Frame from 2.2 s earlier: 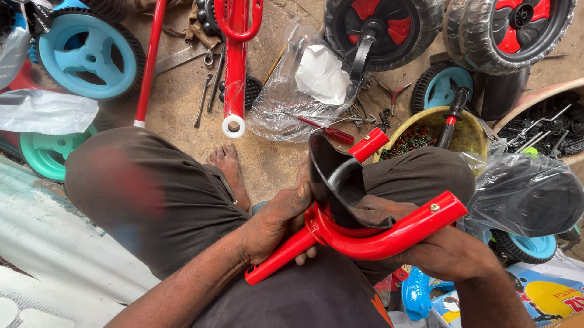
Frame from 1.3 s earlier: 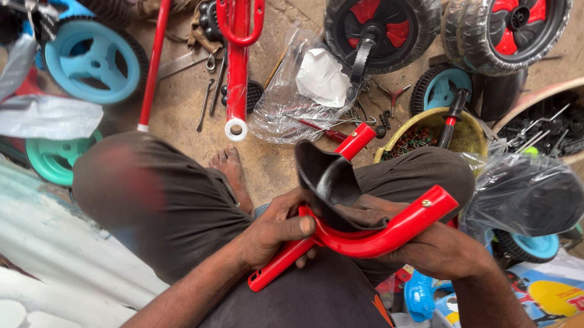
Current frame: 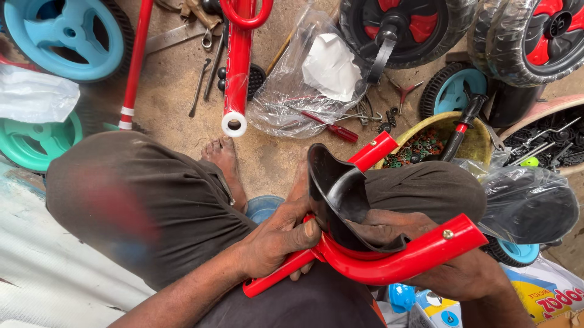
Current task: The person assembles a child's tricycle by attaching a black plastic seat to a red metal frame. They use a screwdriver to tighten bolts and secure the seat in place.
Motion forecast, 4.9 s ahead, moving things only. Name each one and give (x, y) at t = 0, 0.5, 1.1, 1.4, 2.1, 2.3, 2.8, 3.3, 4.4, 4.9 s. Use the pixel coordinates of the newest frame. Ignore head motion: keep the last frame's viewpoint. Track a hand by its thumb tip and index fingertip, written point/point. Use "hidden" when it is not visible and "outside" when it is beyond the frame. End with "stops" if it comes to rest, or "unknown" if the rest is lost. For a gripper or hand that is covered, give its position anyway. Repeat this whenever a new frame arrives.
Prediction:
red metal tricycle fork: (338, 259) (336, 259) (336, 257) (336, 253) (335, 271) (350, 319) (426, 225) (352, 321) (306, 246) (280, 252)
black plastic mudguard: (341, 200) (340, 201) (339, 201) (340, 195) (339, 213) (343, 241) (358, 294) (323, 239) (292, 180) (310, 214)
red screwdriver: (330, 127) (330, 127) (330, 127) (330, 127) (330, 127) (330, 127) (330, 127) (330, 127) hidden (543, 253)
small metal screw: hidden hidden hidden hidden hidden (353, 265) (368, 296) (333, 259) (292, 196) (299, 222)
left hand: (311, 222)/(339, 219) (309, 221)/(334, 226) (302, 217)/(334, 220) (303, 213)/(329, 224) (287, 230)/(336, 211) (317, 241)/(337, 219) (341, 285)/(353, 228) (319, 271)/(332, 225) (270, 192)/(283, 156) (286, 194)/(290, 198)
right hand: (395, 276)/(380, 229) (383, 274)/(356, 226) (394, 272)/(361, 226) (396, 266)/(380, 216) (375, 281)/(340, 233) outside/(358, 268) outside/(375, 300) (457, 312)/(445, 288) (338, 152)/(335, 142) (499, 262)/(511, 235)

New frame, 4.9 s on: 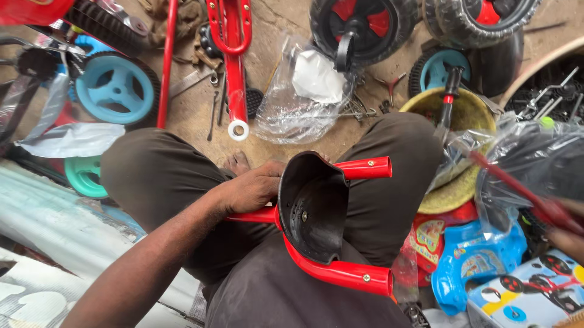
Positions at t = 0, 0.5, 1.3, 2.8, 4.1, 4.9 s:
red metal tricycle fork: (290, 244) (289, 242) (287, 241) (298, 238) (300, 212) (296, 216)
black plastic mudguard: (313, 208) (317, 218) (317, 219) (322, 207) (323, 186) (319, 187)
red screwdriver: (520, 189) (408, 245) (398, 247) (392, 241) (383, 213) (386, 205)
left hand: (287, 191)/(294, 196) (300, 196)/(316, 192) (300, 200)/(318, 193) (309, 190)/(317, 189) (292, 190)/(305, 151) (290, 182)/(303, 147)
right hand: (515, 226)/(522, 196) (463, 278)/(455, 244) (458, 291)/(441, 253) (442, 259)/(439, 248) (435, 249)/(415, 223) (417, 220)/(422, 199)

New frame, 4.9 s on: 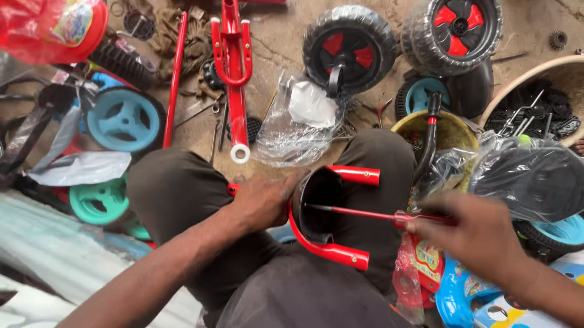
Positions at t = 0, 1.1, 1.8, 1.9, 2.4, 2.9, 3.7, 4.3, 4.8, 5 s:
red metal tricycle fork: (297, 231) (301, 229) (300, 228) (299, 227) (298, 229) (268, 121) (277, 122) (225, 99) (259, 108) (261, 103)
black plastic mudguard: (318, 202) (322, 197) (320, 197) (320, 196) (313, 190) (252, 90) (249, 80) (219, 77) (248, 100) (255, 94)
red screwdriver: (383, 216) (378, 218) (379, 219) (377, 215) (390, 232) (353, 148) outside stops
left hand: (291, 199)/(302, 165) (294, 198)/(305, 160) (295, 198)/(306, 159) (297, 199)/(306, 158) (291, 196)/(300, 173) (258, 133)/(243, 103) (269, 123)/(254, 98) (251, 123)/(246, 128) (270, 129)/(265, 126) (261, 119)/(268, 114)
right hand: (414, 229)/(417, 209) (419, 244)/(405, 221) (416, 229)/(410, 215) (412, 225)/(405, 213) (408, 222)/(393, 210) (358, 132)/(353, 120) (289, 116)/(286, 95) (282, 152)/(278, 136) (264, 182)/(255, 177) (259, 175)/(255, 169)

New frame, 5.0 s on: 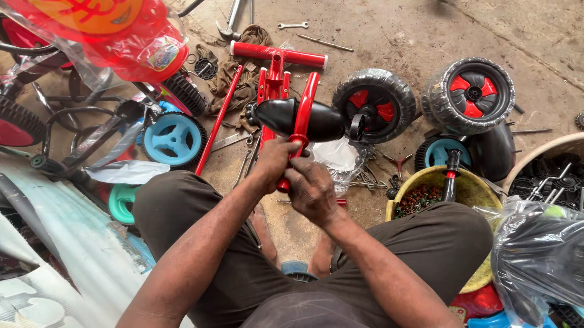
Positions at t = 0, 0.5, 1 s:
red metal tricycle fork: (300, 128) (327, 153) (322, 156)
black plastic mudguard: (297, 120) (307, 155) (310, 159)
left hand: (298, 143)/(303, 142) (267, 135)/(269, 122) (266, 181)/(267, 172)
right hand: (289, 179)/(288, 169) (331, 137)/(343, 124) (327, 136)/(340, 119)

